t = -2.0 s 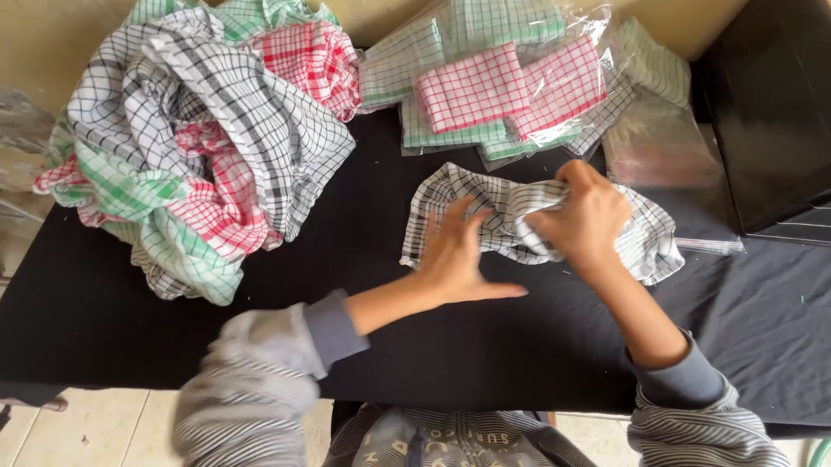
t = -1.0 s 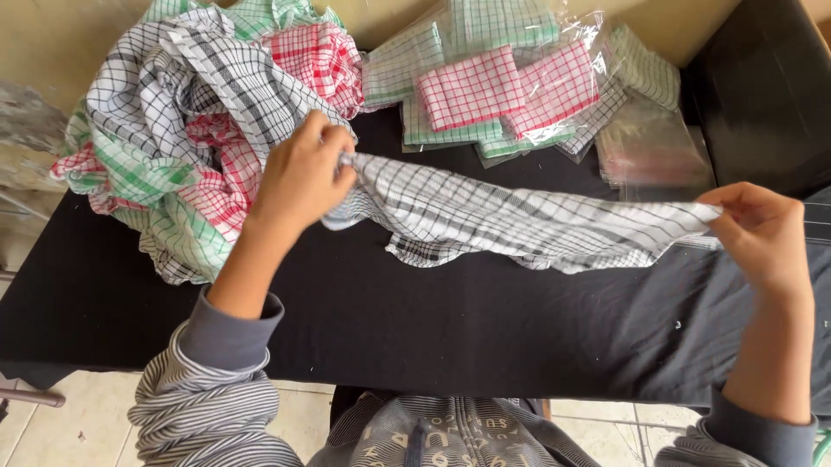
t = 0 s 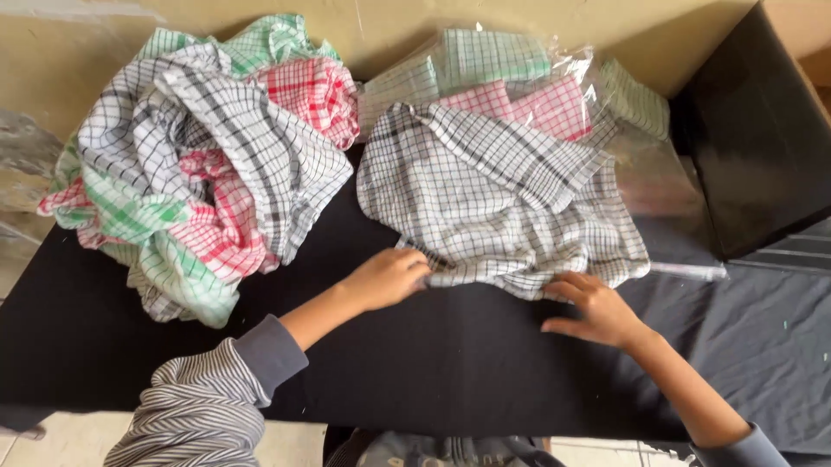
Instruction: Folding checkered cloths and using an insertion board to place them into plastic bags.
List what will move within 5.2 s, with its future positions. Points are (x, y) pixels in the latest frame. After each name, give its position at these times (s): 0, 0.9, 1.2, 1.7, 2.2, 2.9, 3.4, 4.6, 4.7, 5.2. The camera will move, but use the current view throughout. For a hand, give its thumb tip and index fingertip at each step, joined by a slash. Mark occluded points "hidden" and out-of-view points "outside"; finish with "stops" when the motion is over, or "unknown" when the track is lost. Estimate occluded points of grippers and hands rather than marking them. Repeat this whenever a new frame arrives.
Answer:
black-and-white checkered cloth: (500, 201) (466, 278) (473, 271) (469, 281) (470, 263) (467, 264) (459, 273) (466, 230) stops
left hand: (423, 286)/(425, 272) (393, 224)/(394, 202) (404, 207)/(400, 182) (394, 191)/(391, 155) (450, 371)/(463, 323) (351, 336)/(357, 338) (302, 369)/(336, 365) (388, 221)/(382, 203) (437, 241)/(439, 236) (384, 257)/(368, 220)
right hand: (542, 326)/(546, 290) (530, 249)/(533, 244) (612, 166)/(615, 159) (544, 210)/(549, 193) (483, 340)/(474, 302) (541, 381)/(520, 368) (645, 403)/(611, 391) (566, 226)/(575, 214) (505, 242)/(503, 232) (595, 267)/(601, 243)

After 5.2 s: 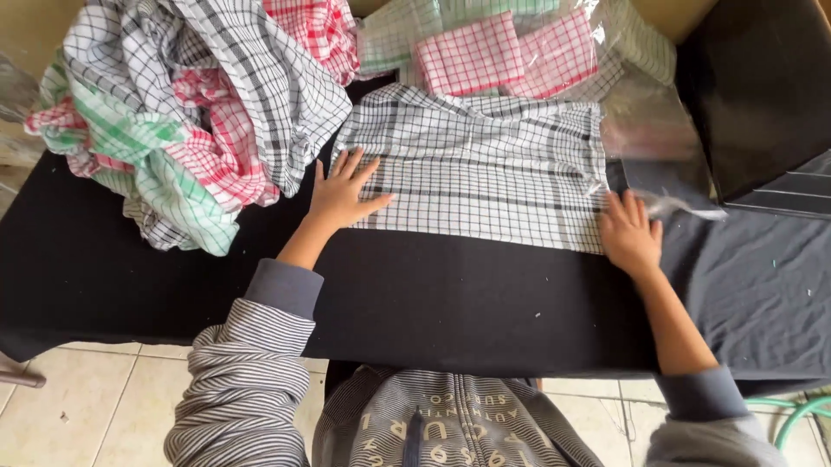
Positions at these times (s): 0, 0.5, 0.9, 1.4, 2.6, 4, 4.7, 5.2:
black-and-white checkered cloth: (474, 170) (478, 169) (474, 171) (474, 170) (483, 200) (481, 200) (475, 206) (492, 200)
left hand: (394, 196)/(377, 161) (396, 195)/(381, 159) (392, 197)/(379, 161) (391, 196)/(378, 160) (377, 151)/(364, 142) (464, 208)/(465, 176) (367, 180)/(322, 158) (369, 166)/(379, 130)
right hand: (601, 215)/(608, 192) (550, 239)/(554, 214) (605, 243)/(617, 239) (560, 180)/(570, 163) (637, 160)/(607, 141) (486, 209)/(492, 181) (580, 191)/(590, 175) (473, 193)/(455, 176)

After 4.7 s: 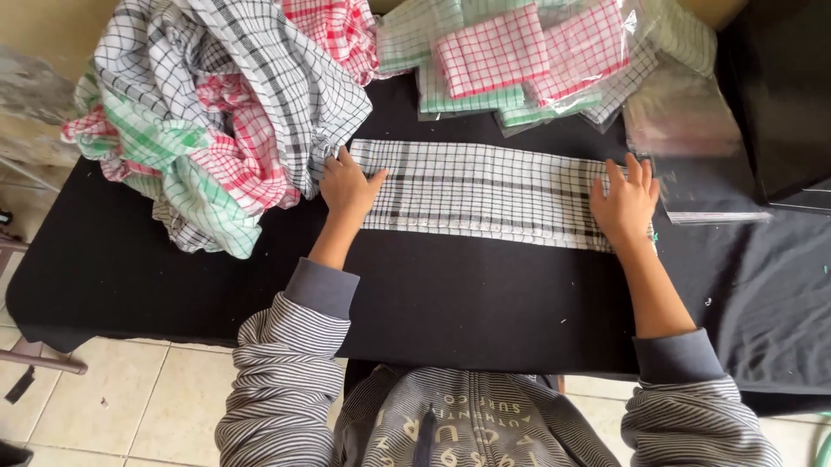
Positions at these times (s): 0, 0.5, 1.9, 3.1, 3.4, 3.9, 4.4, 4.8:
black-and-white checkered cloth: (491, 195) (506, 187) (548, 195) (555, 197) (564, 199) (570, 196) (563, 199) (569, 198)
left hand: (383, 170)/(340, 149) (384, 155)/(394, 120) (490, 219)/(489, 176) (488, 210)/(476, 158) (516, 197)/(498, 143) (537, 185)/(527, 146) (545, 217)/(538, 166) (551, 222)/(542, 172)
right hand: (598, 179)/(609, 161) (487, 181)/(469, 164) (527, 167)/(526, 144) (519, 155)/(517, 144) (537, 153)/(521, 142) (581, 150)/(537, 151) (572, 134)/(559, 150) (579, 158)/(582, 134)

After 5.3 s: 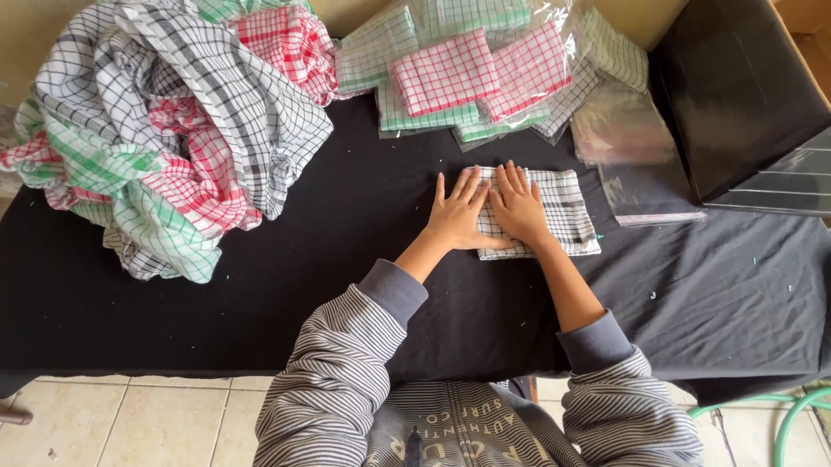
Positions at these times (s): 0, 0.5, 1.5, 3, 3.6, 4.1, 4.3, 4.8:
black-and-white checkered cloth: (535, 213) (533, 211) (504, 196) (491, 208) (493, 210) (489, 209) (489, 209) (496, 208)
clear plastic bag: hidden hidden hidden (634, 159) (629, 149) (479, 164) (429, 164) (424, 172)
left hand: (508, 246)/(489, 183) (492, 205)/(491, 180) (496, 203)/(492, 172) (482, 205)/(473, 168) (493, 194)/(490, 179) (466, 174)/(470, 171) (417, 157)/(425, 149) (412, 157)/(419, 171)
right hand: (490, 191)/(498, 167) (499, 175)/(511, 161) (518, 152)/(478, 161) (627, 187)/(624, 189) (638, 156)/(628, 160) (452, 210)/(454, 201) (509, 176)/(512, 156) (494, 191)/(514, 175)

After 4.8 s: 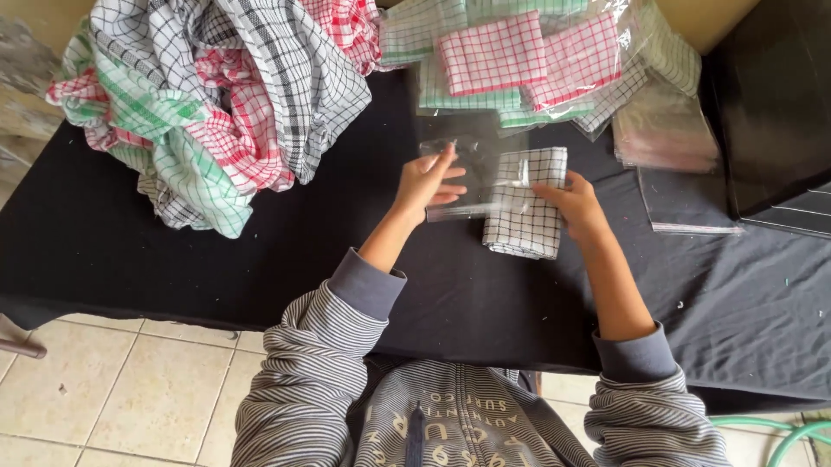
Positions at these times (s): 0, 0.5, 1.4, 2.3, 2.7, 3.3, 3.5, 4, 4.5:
black-and-white checkered cloth: (526, 204) (550, 190) (496, 217) (497, 216) (471, 190) (484, 166) (480, 168) (461, 159) (484, 169)
clear plastic bag: (461, 158) (461, 158) (460, 145) (493, 156) (462, 150) (466, 161) (474, 171) (463, 163) (483, 170)
left hand: (452, 141)/(454, 156) (435, 143)/(434, 143) (446, 141)/(446, 142) (497, 183)/(494, 174) (445, 148)/(445, 146) (488, 167)/(468, 175) (511, 193)/(502, 200) (487, 186)/(487, 197) (528, 205)/(526, 207)
right hand: (527, 186)/(548, 172) (554, 167)/(553, 169) (513, 180)/(497, 187) (528, 172)/(504, 180) (489, 250)/(483, 230) (527, 184)/(549, 178) (520, 194)/(522, 190) (572, 165)/(555, 172) (527, 175)/(524, 183)

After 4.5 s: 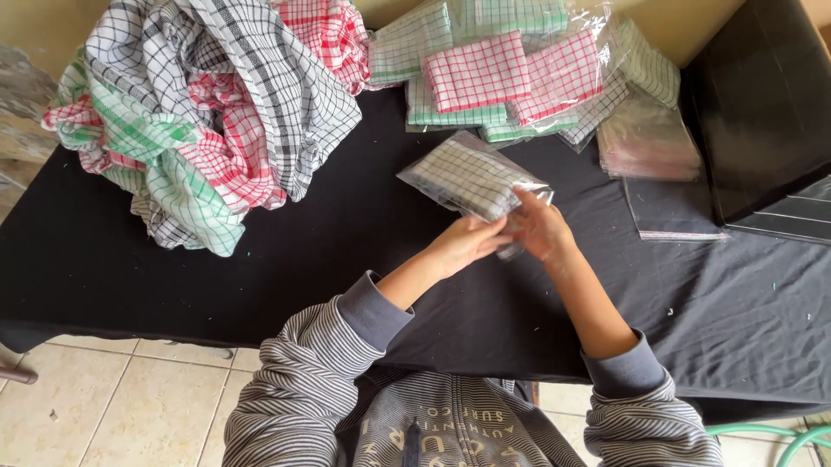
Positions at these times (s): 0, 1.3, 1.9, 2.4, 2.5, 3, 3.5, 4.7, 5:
black-and-white checkered cloth: (474, 179) (639, 53) stops
clear plastic bag: (474, 180) (637, 49) stops
black-and-white checkered cloth: (286, 87) (286, 87) (299, 94) (387, 184) (419, 186) (504, 192) (499, 189) (473, 202) (478, 223)
red-and-white checkered cloth: (231, 156) (231, 156) (231, 156) (231, 156) (231, 156) (235, 136) (239, 149) stops
left hand: (515, 213)/(514, 215) (400, 197)/(398, 182) (359, 147)/(360, 146) (463, 264)/(467, 259) (454, 259)/(454, 240) (294, 163)/(280, 137) (388, 191)/(379, 179) (413, 248)/(407, 243) (383, 300)/(382, 287)
right hand: (515, 184)/(513, 192) (527, 154)/(530, 148) (485, 221)/(480, 205) (476, 216)/(474, 211) (535, 185)/(530, 185) (675, 197)/(679, 169) (554, 259)/(544, 225) (580, 202)/(582, 197) (618, 161)/(617, 156)

